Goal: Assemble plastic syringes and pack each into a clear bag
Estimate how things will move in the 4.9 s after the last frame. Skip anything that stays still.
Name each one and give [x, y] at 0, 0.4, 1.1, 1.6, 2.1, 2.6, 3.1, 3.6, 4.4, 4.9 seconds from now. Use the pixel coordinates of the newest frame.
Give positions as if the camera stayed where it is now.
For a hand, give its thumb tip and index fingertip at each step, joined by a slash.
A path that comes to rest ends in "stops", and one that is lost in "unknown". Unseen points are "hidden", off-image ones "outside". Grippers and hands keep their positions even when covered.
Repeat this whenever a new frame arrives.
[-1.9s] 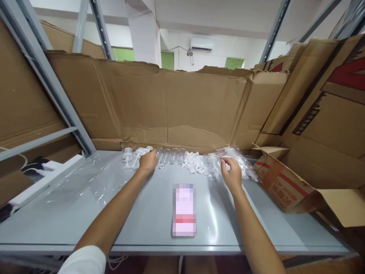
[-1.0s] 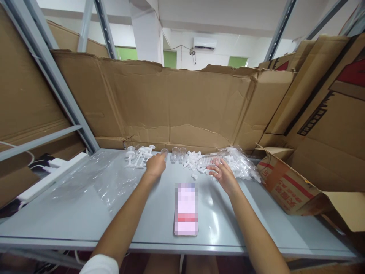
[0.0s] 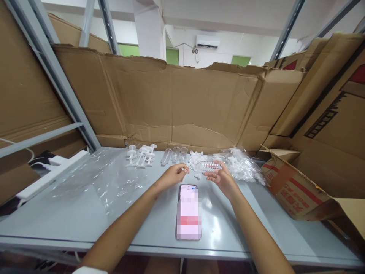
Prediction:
clear syringe barrel: [209, 167] [203, 172] [203, 172] [204, 175] [204, 174] [204, 174] [203, 175] [203, 176] [199, 178] [204, 174]
right hand: [215, 171]/[216, 163] [209, 176]/[209, 166] [208, 179]/[208, 164] [205, 180]/[205, 169] [205, 179]/[206, 168] [205, 177]/[205, 169] [205, 178]/[204, 170] [204, 181]/[204, 171] [200, 184]/[199, 173] [206, 175]/[205, 169]

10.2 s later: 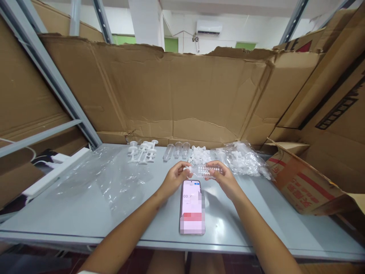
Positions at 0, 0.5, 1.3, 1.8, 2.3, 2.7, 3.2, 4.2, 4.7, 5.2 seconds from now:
clear syringe barrel: [207, 170] [207, 172] [208, 171] [208, 174] [207, 175] [207, 176] [208, 174] [208, 173] [206, 174] [199, 180]
left hand: [190, 170]/[192, 167] [192, 176]/[193, 171] [192, 175]/[190, 172] [192, 174]/[190, 173] [192, 172]/[190, 177] [192, 170]/[189, 178] [194, 178]/[194, 171] [190, 174]/[191, 172] [189, 169]/[188, 175] unknown
right hand: [211, 169]/[208, 166] [211, 168]/[208, 168] [210, 173]/[209, 167] [209, 176]/[209, 168] [210, 181]/[208, 172] [210, 181]/[208, 172] [211, 175]/[210, 169] [208, 177]/[206, 168] [205, 176]/[205, 168] [202, 185]/[200, 174]

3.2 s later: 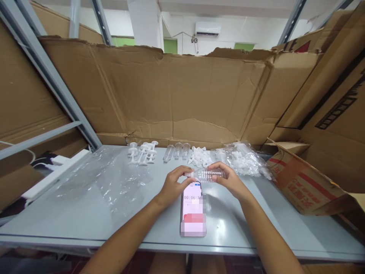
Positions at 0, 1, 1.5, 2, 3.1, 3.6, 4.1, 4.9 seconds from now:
clear syringe barrel: [209, 175] [208, 174] [206, 175] [199, 181] [195, 182] [198, 181] [197, 185] [198, 181]
left hand: [195, 179]/[194, 172] [190, 175]/[191, 173] [190, 170]/[189, 176] unknown
right hand: [212, 176]/[210, 169] [208, 178]/[206, 169] [206, 177]/[205, 169] [202, 186]/[200, 175] [201, 177]/[198, 175] [199, 183]/[197, 176] [197, 189]/[196, 179] [199, 183]/[198, 176]

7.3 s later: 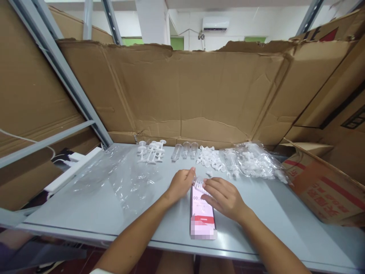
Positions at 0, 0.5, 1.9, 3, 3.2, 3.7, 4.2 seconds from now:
clear syringe barrel: [203, 186] [206, 187] [219, 166] [224, 159] [223, 161] [212, 169] [210, 171]
white syringe plunger: hidden hidden [160, 146] [186, 163] [186, 165] [190, 170] [188, 170]
left hand: [194, 169]/[192, 185] [188, 173]/[191, 184] [168, 152]/[166, 148] [188, 160]/[194, 153] [193, 167]/[194, 162] [196, 179]/[196, 165] [197, 178]/[197, 162]
right hand: [207, 196]/[203, 188] [207, 189]/[207, 182] [226, 166]/[219, 161] [226, 168]/[229, 154] [226, 168]/[228, 155] [222, 174]/[219, 162] [219, 180]/[217, 166]

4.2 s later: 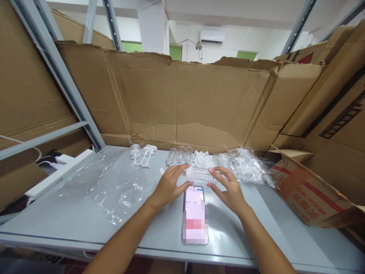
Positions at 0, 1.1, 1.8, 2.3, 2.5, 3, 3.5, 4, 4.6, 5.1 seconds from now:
clear syringe barrel: [204, 175] [210, 179] [207, 180] [207, 178] [209, 174] [211, 173] [211, 174] [213, 173] [222, 168] [221, 165]
white syringe nozzle cap: hidden [233, 180] [229, 181] [226, 176] [227, 175] [227, 172] [228, 169] [230, 166] [234, 159] [227, 151]
white syringe plunger: [182, 174] [185, 178] [183, 179] [185, 180] [187, 177] [193, 174] [195, 180] [198, 180] [210, 178] [211, 180]
left hand: [190, 182]/[191, 166] [193, 187]/[191, 172] [190, 186]/[193, 176] [194, 186]/[195, 173] [197, 188]/[198, 172] [185, 172]/[187, 170] [197, 182]/[196, 173] [201, 185]/[198, 176] [194, 189]/[195, 173] [125, 219]/[123, 207]
right hand: [211, 184]/[209, 170] [218, 187]/[223, 174] [214, 187]/[219, 175] [215, 177]/[219, 176] [219, 172]/[219, 172] [221, 170]/[221, 172] [217, 176]/[218, 163] [212, 179]/[209, 169] [216, 172]/[211, 166] [214, 174]/[211, 170]

